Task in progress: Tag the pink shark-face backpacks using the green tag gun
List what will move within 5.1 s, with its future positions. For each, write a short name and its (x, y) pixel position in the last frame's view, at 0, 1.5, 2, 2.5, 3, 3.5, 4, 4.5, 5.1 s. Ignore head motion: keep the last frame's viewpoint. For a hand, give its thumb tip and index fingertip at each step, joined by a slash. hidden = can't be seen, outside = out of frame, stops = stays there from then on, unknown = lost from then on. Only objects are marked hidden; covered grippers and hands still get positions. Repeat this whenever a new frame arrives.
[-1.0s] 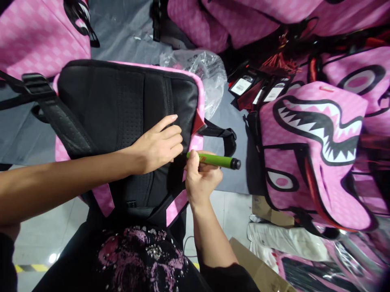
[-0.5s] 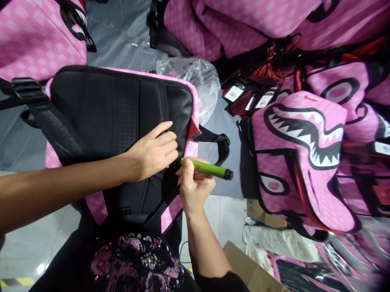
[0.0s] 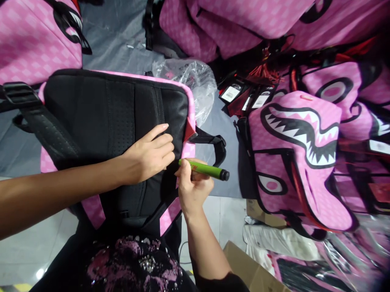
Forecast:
green pen-shaped tag tool: (204, 169) outside (190, 237) (190, 230) (200, 186) (186, 180) (186, 172) (192, 175) (189, 169)
pink shark-face backpack: (117, 146) (119, 243) (152, 237) (142, 203) (150, 191) (150, 183) (149, 180) (150, 177) (151, 180)
left hand: (171, 161)/(165, 159) (186, 233)/(168, 222) (154, 183)/(161, 171) (157, 163)/(206, 119) (166, 147)/(199, 120) (164, 145)/(198, 118) (167, 139)/(192, 115) (172, 143)/(209, 121) (164, 138)/(196, 114)

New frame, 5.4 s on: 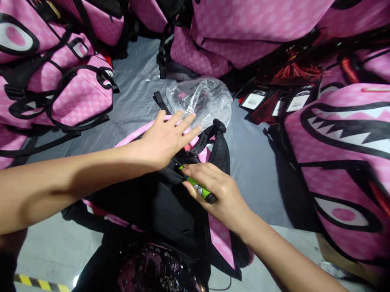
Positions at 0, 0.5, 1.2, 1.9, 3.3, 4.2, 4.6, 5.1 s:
green pen-shaped tag tool: (198, 187) (189, 179) (189, 179) (190, 179) (182, 184) (168, 184) (170, 187) (165, 188)
pink shark-face backpack: (165, 196) (164, 198) (158, 196) (157, 197) (161, 203) (162, 221) (161, 217) (166, 206)
left hand: (170, 151)/(200, 126) (170, 147)/(194, 123) (173, 147)/(193, 124) (173, 148)/(194, 124) (163, 153)/(189, 127) (135, 158)/(166, 125) (128, 156)/(156, 119) (131, 150)/(159, 118)
right hand: (187, 183)/(181, 175) (178, 177)/(173, 171) (180, 176)/(172, 172) (180, 176)/(171, 171) (171, 183)/(167, 176) (162, 183)/(157, 177) (162, 186)/(157, 178) (157, 186)/(150, 181)

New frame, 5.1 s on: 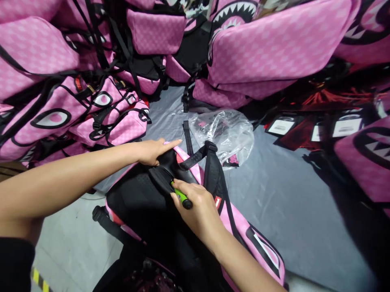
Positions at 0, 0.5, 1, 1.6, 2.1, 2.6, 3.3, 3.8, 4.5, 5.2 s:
green pen-shaped tag tool: (181, 196) (184, 194) (171, 176) (168, 173) (169, 173) (182, 174) (176, 176) (174, 176) (243, 158) (283, 166)
pink shark-face backpack: (183, 219) (192, 218) (184, 212) (181, 211) (179, 212) (182, 211) (185, 211) (173, 213) (174, 206) (170, 213)
small black and pink card: (232, 161) (232, 161) (232, 161) (232, 161) (232, 161) (232, 161) (232, 161) (232, 161) (235, 161) (261, 159)
left hand: (157, 164)/(181, 141) (156, 162)/(181, 138) (156, 161)/(181, 140) (157, 160)/(181, 140) (157, 160)/(181, 140) (165, 180)/(162, 161) (159, 180)/(158, 170) stops
right hand: (175, 193)/(170, 188) (174, 191)/(174, 182) (168, 177)/(161, 169) (166, 175)/(161, 167) (166, 174)/(161, 166) (177, 174)/(175, 166) (169, 174)/(166, 167) (175, 175)/(173, 171) (231, 162)/(238, 161) (258, 163)/(259, 162)

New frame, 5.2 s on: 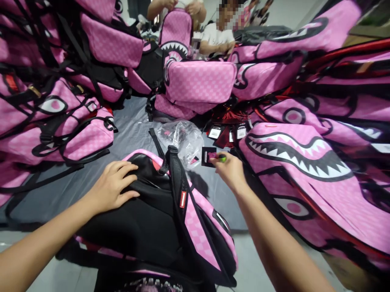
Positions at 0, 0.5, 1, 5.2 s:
green pen-shaped tag tool: (222, 160) (168, 176) (148, 184) (151, 150)
pink shark-face backpack: (155, 217) (153, 224) (153, 222) (307, 132)
small black and pink card: (210, 157) (146, 170) hidden hidden
left hand: (138, 191)/(138, 180) (133, 194)/(132, 185) (125, 185)/(116, 170) outside/(1, 210)
right hand: (209, 159)/(209, 159) (161, 175)/(156, 176) (155, 185)/(149, 187) (135, 134)/(139, 130)

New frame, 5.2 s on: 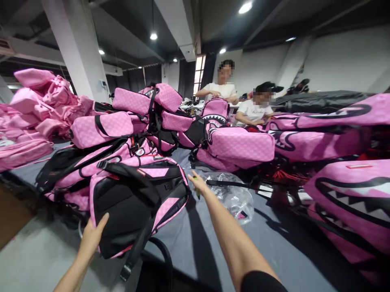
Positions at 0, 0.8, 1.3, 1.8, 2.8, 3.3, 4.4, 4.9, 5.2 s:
green pen-shaped tag tool: (197, 191) outside (219, 243) (203, 244) (258, 243) (253, 239) (252, 236) stops
pink shark-face backpack: (137, 203) (190, 256) (192, 246) (202, 241) (195, 228) (192, 221) (191, 218) stops
left hand: (107, 213)/(107, 204) (195, 192)/(194, 180) (200, 275)/(203, 254) (215, 192)/(219, 193) (225, 231)/(223, 219) (224, 228)/(221, 224) stops
right hand: (187, 176)/(188, 173) (225, 277)/(202, 280) (215, 253)/(209, 241) (210, 253)/(200, 244) (247, 231)/(245, 235) (239, 228)/(238, 235) stops

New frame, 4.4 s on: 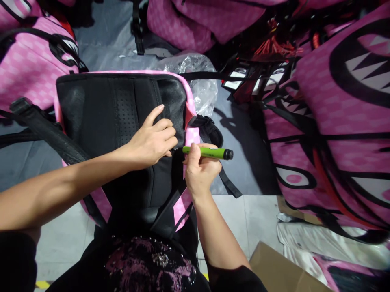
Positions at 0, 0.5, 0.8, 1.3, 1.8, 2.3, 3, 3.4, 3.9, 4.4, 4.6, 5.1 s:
green pen-shaped tag tool: (207, 152) (206, 150) (206, 151) (205, 153) (268, 258) (179, 214) (181, 192) (177, 175) (176, 176) (171, 175) (168, 175) (166, 175)
pink shark-face backpack: (127, 150) (126, 148) (127, 149) (131, 154) (83, 209) (147, 240) (157, 202) (149, 196) (145, 192) (142, 190) (141, 190) (138, 192)
left hand: (173, 147)/(170, 144) (174, 147)/(169, 143) (174, 148)/(169, 142) (171, 150)/(169, 142) (134, 192)/(111, 178) (137, 172)/(151, 139) (147, 154)/(173, 110) (151, 148)/(168, 112) (150, 142)/(167, 111) (149, 138)/(166, 113) stops
right hand: (192, 144)/(189, 149) (191, 145)/(189, 150) (191, 145)/(189, 150) (190, 146)/(188, 150) (230, 265)/(219, 206) (167, 202)/(157, 204) (169, 188)/(166, 173) (166, 177)/(158, 171) (163, 176)/(153, 170) (164, 175)/(149, 174) stops

